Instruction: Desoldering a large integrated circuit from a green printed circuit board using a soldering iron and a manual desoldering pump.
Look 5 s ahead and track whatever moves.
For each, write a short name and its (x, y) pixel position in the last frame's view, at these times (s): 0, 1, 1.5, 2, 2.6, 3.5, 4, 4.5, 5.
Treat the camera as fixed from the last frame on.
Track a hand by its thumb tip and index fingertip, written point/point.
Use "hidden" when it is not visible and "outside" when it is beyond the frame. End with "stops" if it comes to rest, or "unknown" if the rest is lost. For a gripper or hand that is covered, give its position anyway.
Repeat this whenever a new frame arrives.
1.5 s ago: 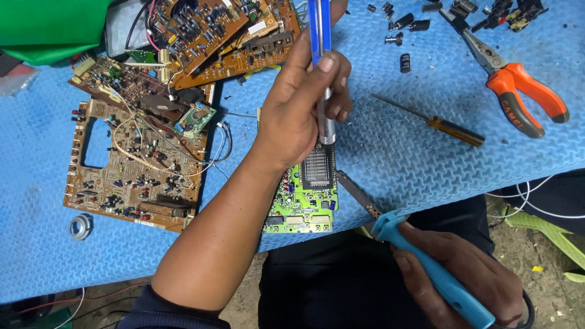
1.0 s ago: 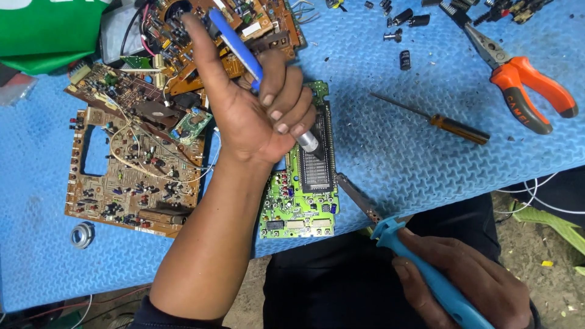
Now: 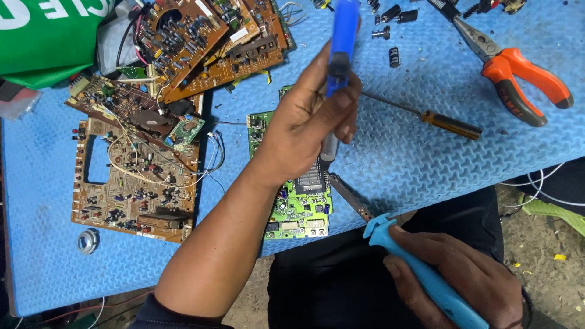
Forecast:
blue and silver desoldering pump: (336, 91) (293, 67) (300, 69) (303, 69) (303, 68) (265, 62) (267, 64) (340, 74) (362, 85)
left hand: (348, 96)/(344, 31) (292, 55)/(289, 10) (303, 65)/(301, 23) (303, 64)/(300, 13) (303, 70)/(299, 19) (251, 40)/(290, 21) (255, 35)/(281, 40) (355, 82)/(370, 33) (374, 104)/(397, 49)

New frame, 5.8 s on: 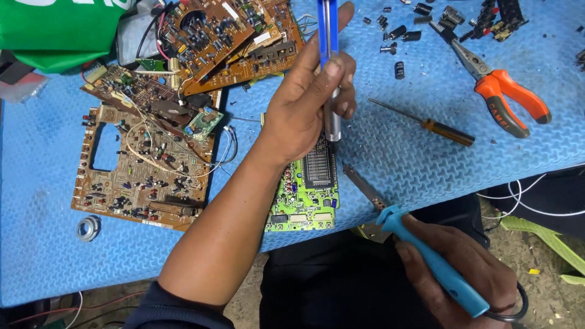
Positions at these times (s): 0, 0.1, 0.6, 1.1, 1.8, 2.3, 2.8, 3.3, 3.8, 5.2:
blue-handled soldering iron: (409, 238) (407, 237) (428, 230) (463, 227) (492, 229) (493, 224) (480, 237) (474, 246) (414, 179) (377, 122)
blue and silver desoldering pump: (330, 71) (333, 72) (304, 70) (298, 152) (296, 157) (287, 183) (280, 207) (272, 231) (244, 252) (198, 174)
green circuit board with display: (302, 164) (302, 164) (302, 164) (302, 164) (302, 164) (302, 164) (302, 164) (297, 170) (294, 178) (287, 143)
left hand: (333, 69)/(342, 14) (337, 70)/(344, 16) (335, 106)/(334, 75) (321, 196)/(304, 118) (318, 195)/(306, 121) unknown
right hand: (401, 249)/(405, 220) (399, 247)/(402, 221) (426, 240)/(426, 210) (465, 228)/(464, 208) (506, 239)/(493, 211) (516, 219)/(491, 207) (513, 264)/(499, 218) (507, 295)/(502, 239) (365, 230)/(414, 183) (344, 142)/(366, 117)

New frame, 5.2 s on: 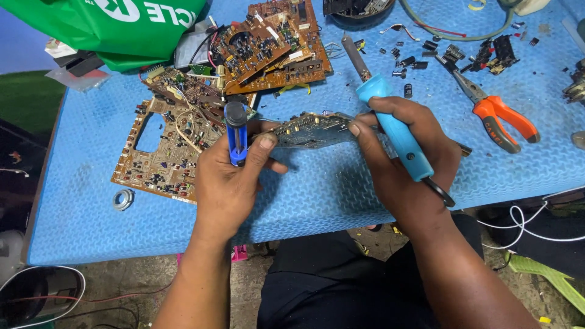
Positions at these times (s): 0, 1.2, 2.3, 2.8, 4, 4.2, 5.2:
blue-handled soldering iron: (384, 110) (428, 202) (466, 213) (470, 271) (461, 200) (454, 203) (484, 205)
blue and silver desoldering pump: (238, 142) (210, 201) (207, 200) (201, 200) (265, 257) (282, 246) (279, 131)
green circuit board with display: (309, 131) (299, 180) (299, 180) (290, 180) (316, 183) (321, 177) (319, 161)
left hand: (269, 137)/(274, 129) (236, 203)/(247, 182) (231, 205)/(242, 181) (227, 203)/(237, 180) (286, 241)/(279, 218) (287, 232)/(291, 218) (286, 145)/(267, 101)
right hand: (356, 126)/(375, 104) (412, 214)/(432, 196) (463, 227)/(442, 216) (465, 236)/(458, 245) (444, 230)/(466, 209) (435, 231)/(455, 213) (462, 234)/(487, 215)

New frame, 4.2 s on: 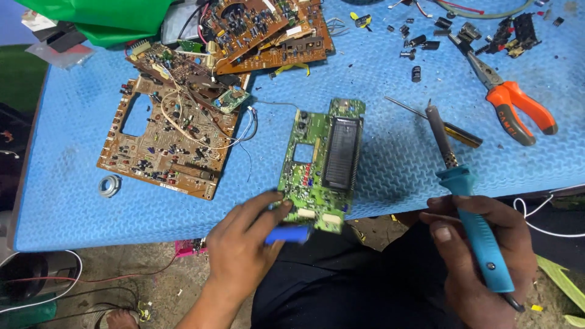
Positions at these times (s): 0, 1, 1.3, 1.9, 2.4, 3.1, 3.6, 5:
blue-handled soldering iron: (464, 196) (498, 199) (542, 198) (546, 194) (450, 179) (467, 189) (464, 195) (431, 230)
blue and silver desoldering pump: (279, 236) (277, 114) (263, 142) stops
green circuit board with display: (322, 164) (320, 148) (320, 148) (320, 148) (318, 153) (315, 146) stops
amber-handled screwdriver: (433, 122) (433, 122) (433, 122) (401, 151) (311, 207) (317, 212) (321, 202) (335, 193)
left hand: (284, 222)/(288, 208) (285, 129)/(265, 80) (411, 134)/(439, 102) (432, 210)/(407, 149) (309, 235)/(321, 219) (301, 240)/(314, 209) (309, 243)/(316, 204) (334, 251)/(329, 197)
right hand: (442, 225)/(465, 206) (472, 229)/(500, 210) (513, 227)/(547, 208) (524, 224)/(554, 207) (408, 216)/(450, 191) (433, 223)/(469, 200) (433, 231)/(469, 210) (443, 246)/(435, 216)

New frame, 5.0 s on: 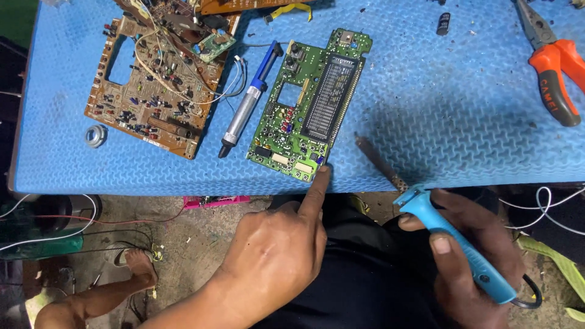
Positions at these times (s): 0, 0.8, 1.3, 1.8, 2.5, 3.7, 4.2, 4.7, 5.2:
blue-handled soldering iron: (430, 216) (401, 216) (396, 219) (400, 219) (401, 217) (420, 216) (409, 212) stops
amber-handled screwdriver: (326, 163) (328, 157) (328, 161) (327, 161) (328, 160) (329, 160) (329, 162) (328, 164) (323, 194)
left hand: (320, 225)/(321, 166) (317, 223)/(323, 167) (316, 214)/(314, 161) (313, 213)/(314, 161) (321, 214)/(317, 160) (321, 214)/(319, 161) (324, 213)/(321, 159) (325, 219)/(321, 160) (326, 205)/(330, 168)
right hand: (439, 235)/(438, 200) (406, 235)/(402, 197) (398, 241)/(396, 205) (403, 239)/(401, 201) (405, 237)/(401, 198) (427, 232)/(417, 196) (415, 228)/(408, 192) (410, 230)/(404, 194) (410, 227)/(404, 191)

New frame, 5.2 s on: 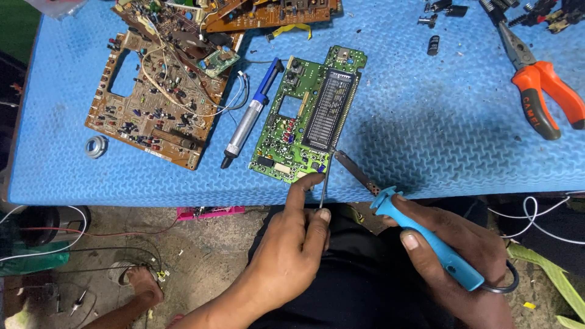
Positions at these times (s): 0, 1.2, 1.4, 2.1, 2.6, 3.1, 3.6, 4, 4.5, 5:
blue-handled soldering iron: (402, 218) (401, 218) (401, 219) (420, 217) (415, 217) (410, 219) (418, 219) (423, 219) (433, 217) (441, 224)
green circuit board with display: (308, 117) (308, 117) (308, 117) (308, 117) (308, 117) (308, 117) (308, 117) (308, 117) (309, 118) (321, 116)
amber-handled screwdriver: (322, 203) (323, 206) (320, 203) (317, 202) (320, 200) (317, 202) (320, 210) (295, 182) (298, 166) (288, 158)
left hand: (324, 214)/(327, 178) (321, 207)/(336, 214) (316, 206)/(337, 210) (309, 203)/(327, 213) (317, 207)/(334, 213) (309, 202)/(323, 214) (316, 209)/(333, 222) (302, 204)/(295, 180) (321, 187)/(296, 147) (293, 182)/(296, 143)
right hand: (405, 235)/(398, 200) (407, 237)/(398, 202) (405, 236)/(397, 202) (425, 229)/(418, 200) (424, 229)/(414, 200) (417, 231)/(408, 202) (426, 230)/(418, 202) (431, 233)/(424, 200) (443, 231)/(434, 197) (451, 238)/(445, 203)

